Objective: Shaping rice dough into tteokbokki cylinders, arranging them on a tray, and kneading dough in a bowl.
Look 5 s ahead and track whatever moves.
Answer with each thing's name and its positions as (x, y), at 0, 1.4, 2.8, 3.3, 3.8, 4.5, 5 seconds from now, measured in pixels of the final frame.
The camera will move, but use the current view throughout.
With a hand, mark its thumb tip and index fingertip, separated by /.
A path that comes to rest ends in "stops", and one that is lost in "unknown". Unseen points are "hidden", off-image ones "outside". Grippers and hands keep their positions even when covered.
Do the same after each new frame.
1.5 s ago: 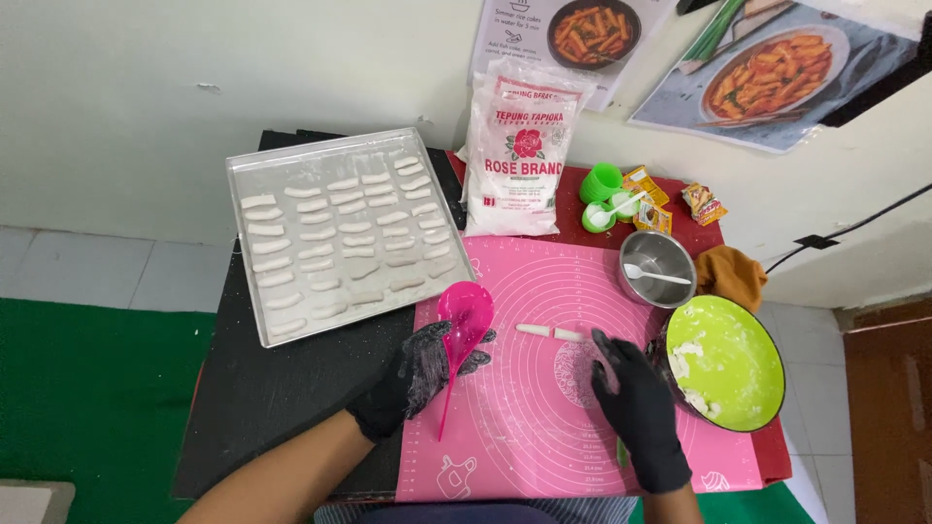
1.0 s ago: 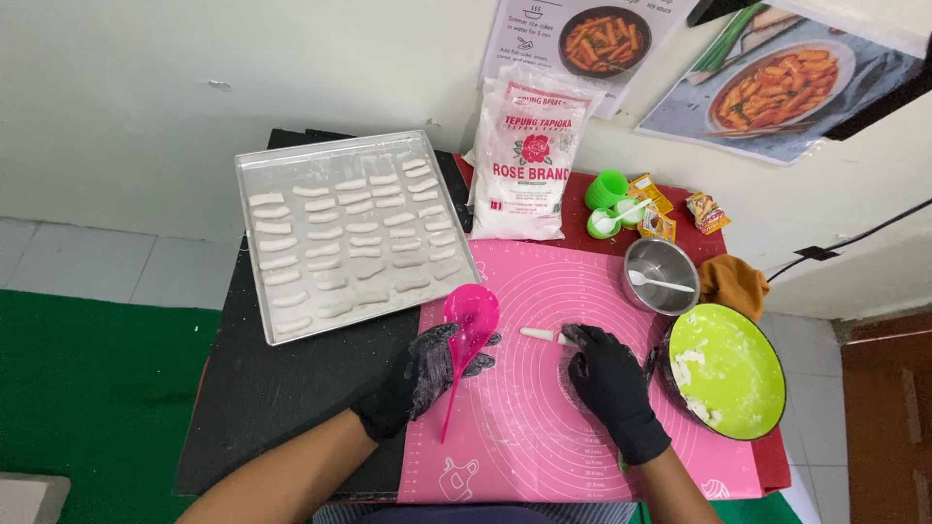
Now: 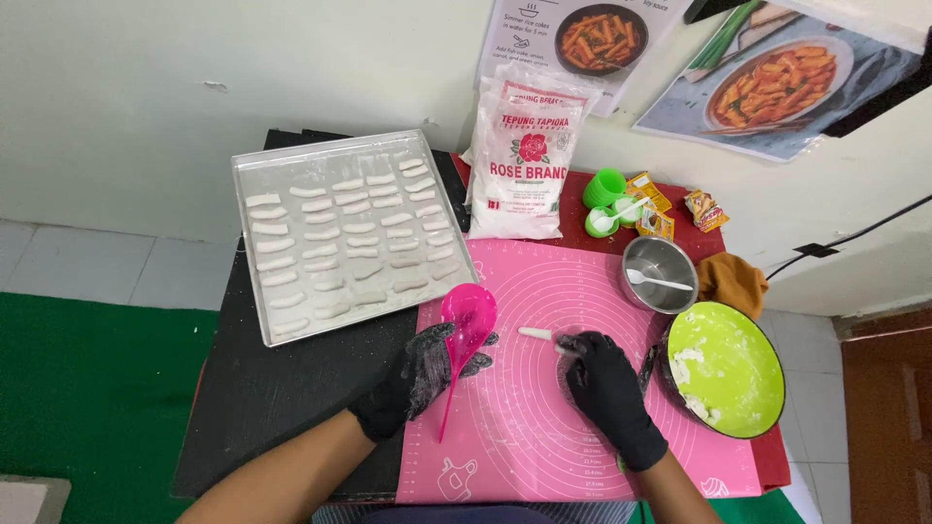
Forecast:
white dough cylinder: (564, 348) (472, 206) (379, 169) stops
left hand: (452, 325)/(477, 324) (459, 333)/(490, 326) (469, 331)/(497, 328) (468, 331)/(496, 328) (465, 333)/(493, 326) (453, 332)/(484, 322) (449, 331)/(479, 317)
right hand: (570, 363)/(560, 337) (502, 213)/(480, 198) (390, 158)/(369, 161) (405, 166)/(367, 159) (416, 152)/(397, 145) (563, 318)/(546, 301) (600, 381)/(621, 361)

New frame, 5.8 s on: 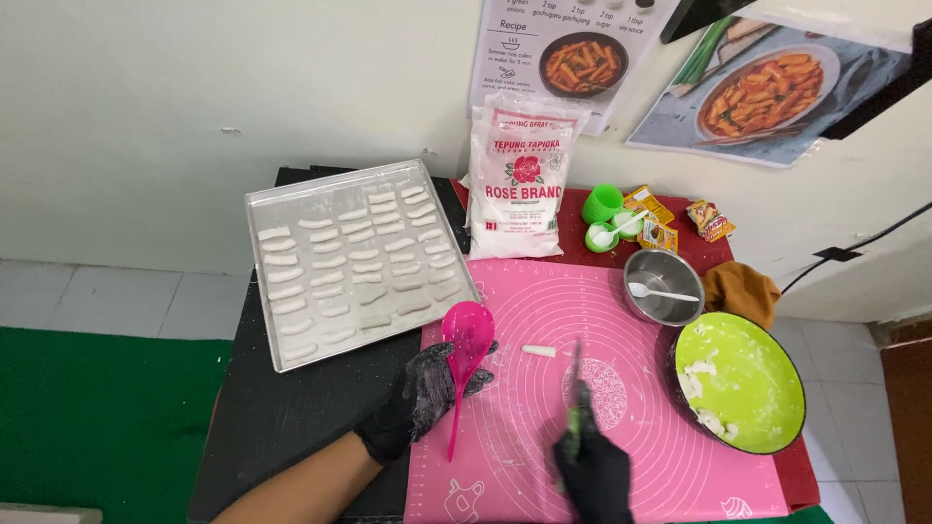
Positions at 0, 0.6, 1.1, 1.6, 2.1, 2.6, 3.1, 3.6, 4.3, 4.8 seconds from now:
green-handled knife: (575, 399) (525, 397) (524, 399) (519, 402) (607, 409) (584, 367) stops
right hand: (569, 435)/(589, 387) (528, 441)/(543, 389) (526, 440)/(541, 388) (530, 443)/(540, 391) (619, 425)/(639, 385) (556, 375)/(537, 336) (562, 370)/(538, 340) (551, 394)/(545, 357) (557, 372)/(543, 352) (537, 379)/(528, 352)

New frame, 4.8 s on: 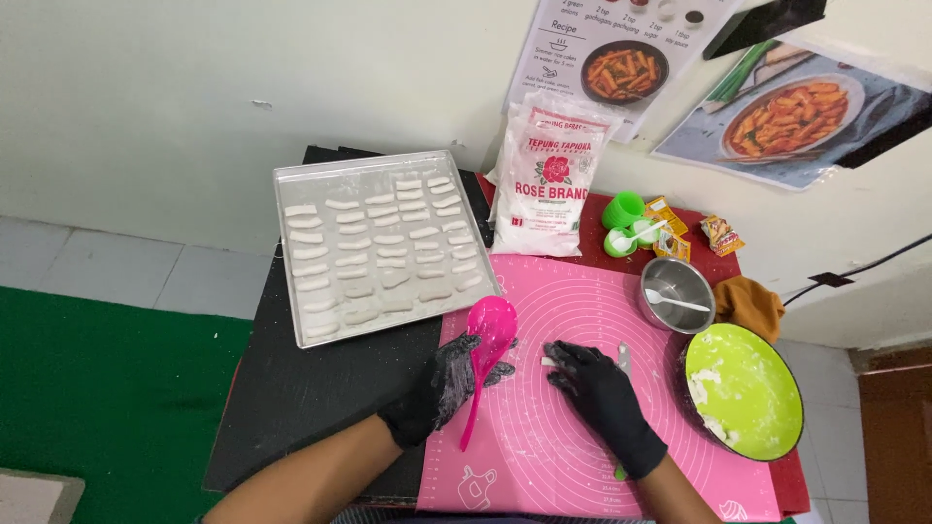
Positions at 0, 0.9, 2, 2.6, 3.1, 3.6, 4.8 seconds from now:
white dough cylinder: (550, 361) (513, 242) (380, 187) stops
left hand: (476, 341)/(500, 328) (487, 346)/(506, 337) (491, 348)/(504, 330) (495, 345)/(508, 325) (493, 344)/(505, 325) (489, 346)/(509, 335) (484, 349)/(507, 339)
right hand: (553, 375)/(547, 349) (530, 247)/(510, 238) (380, 176)/(375, 176) (381, 178)/(370, 178) (392, 164)/(377, 159) (598, 218)/(582, 192) (738, 390)/(710, 383)

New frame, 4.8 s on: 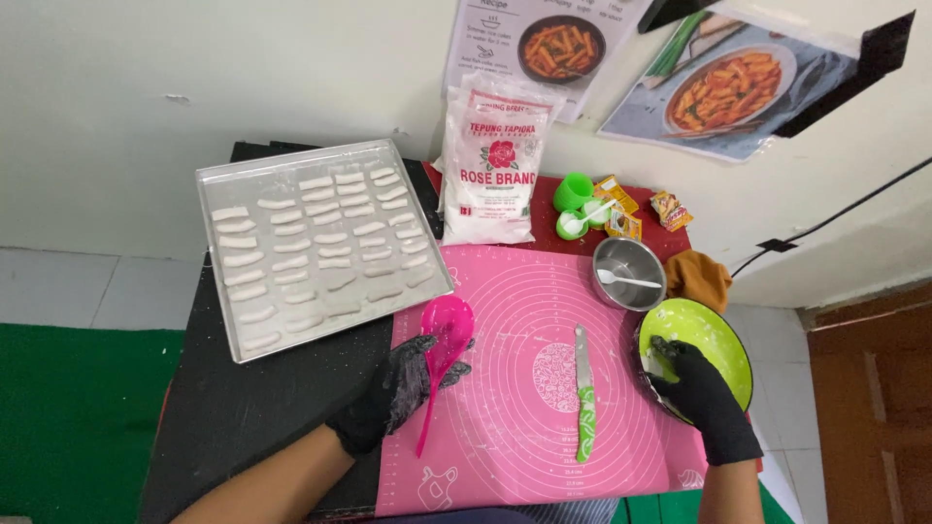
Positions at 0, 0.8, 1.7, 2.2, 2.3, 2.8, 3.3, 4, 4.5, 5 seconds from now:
pink plastic rice paddle: (443, 346) (457, 341) (436, 405) (436, 405) (436, 405) (436, 405) (436, 405) (436, 405) (436, 405) (451, 381)
green bowl with black exterior: (695, 360) (695, 360) (702, 327) (496, 315) (486, 309) (459, 284) (473, 306) (445, 277) (467, 293) (496, 323)
left hand: (429, 343)/(455, 330) (441, 340)/(452, 309) (443, 339)/(443, 297) (436, 322)/(447, 314) (432, 327)/(436, 309) (423, 318)/(392, 280) (437, 343)/(413, 286) (416, 331)/(376, 285) (440, 346)/(402, 293) (462, 369)/(434, 317)
right hand: (688, 358)/(663, 354) (756, 385)/(770, 401) (753, 374)/(743, 385) (563, 305)/(568, 297) (551, 303)/(557, 291) (589, 296)/(579, 279) (543, 343)/(542, 310) (615, 299)/(598, 291) (554, 326)/(552, 296) (548, 333)/(542, 305)

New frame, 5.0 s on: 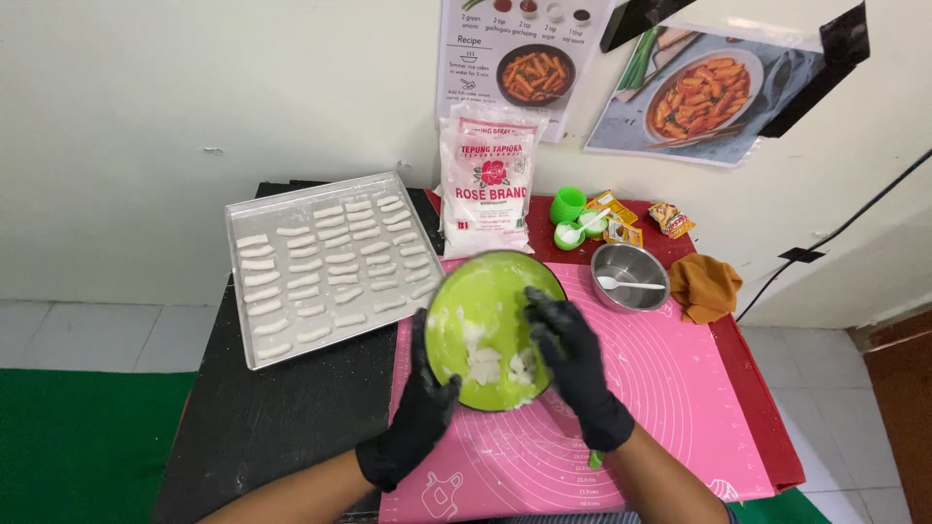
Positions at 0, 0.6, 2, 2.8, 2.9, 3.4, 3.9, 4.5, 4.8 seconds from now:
pink plastic rice paddle: (448, 384) (464, 356) (572, 358) (528, 308) (523, 301) (519, 319) (521, 311) (503, 299) (487, 299)
green bowl with black exterior: (495, 330) (415, 269) (465, 308) (481, 327) (482, 327) (476, 327) (486, 346) (489, 346) (493, 343)
left hand: (459, 371)/(431, 323) (406, 308)/(339, 289) (453, 361)/(416, 313) (462, 381)/(431, 325) (463, 382)/(435, 328) (457, 346)/(413, 305) (458, 336)/(445, 311) (467, 361)/(459, 331) (471, 363)/(464, 335)
right hand: (539, 328)/(532, 301) (467, 369)/(502, 384) (567, 352)/(543, 352) (539, 298)/(542, 302) (528, 288)/(536, 294) (532, 326)/(534, 311) (534, 344)/(537, 307) (514, 328)/(520, 300) (500, 329)/(506, 296)

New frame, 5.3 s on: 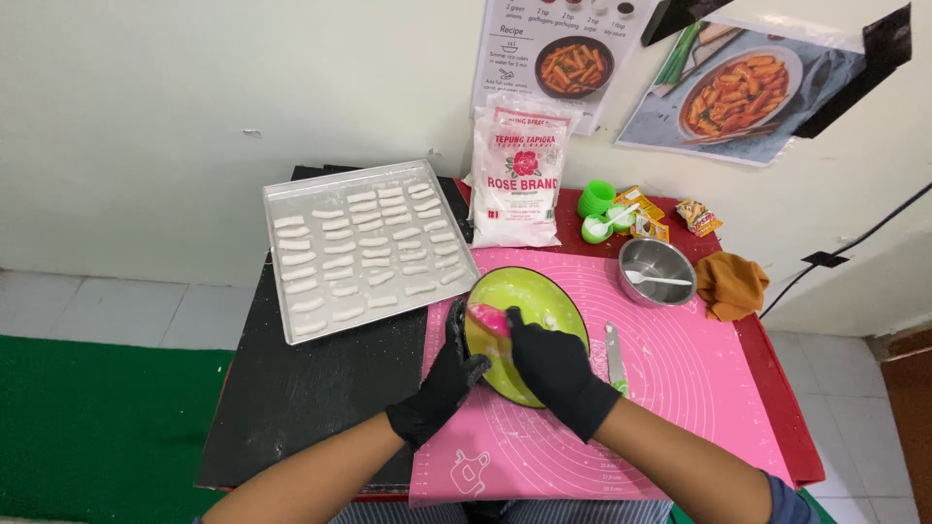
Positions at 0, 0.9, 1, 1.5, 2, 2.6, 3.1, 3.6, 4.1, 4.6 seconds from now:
pink plastic rice paddle: (497, 322) (508, 318) (536, 309) (521, 303) (497, 343) (516, 307) (560, 332) (536, 310) (535, 308) (498, 346)
green bowl with black exterior: (524, 336) (530, 342) (530, 344) (533, 346) stops
left hand: (497, 347)/(491, 324) (503, 351)/(498, 322) (502, 352)/(496, 322) (495, 357)/(494, 319) (510, 362)/(501, 335) (509, 371)/(497, 340) (510, 364)/(499, 318) (509, 370)/(500, 316) stops
right hand: (521, 347)/(519, 322) (530, 333)/(536, 313) (555, 331)/(557, 319) (539, 324)/(543, 317) (528, 358)/(514, 336) (540, 332)/(532, 299) (575, 364)/(577, 329) (563, 335)/(556, 303) (565, 336)/(556, 312) (534, 363)/(522, 338)

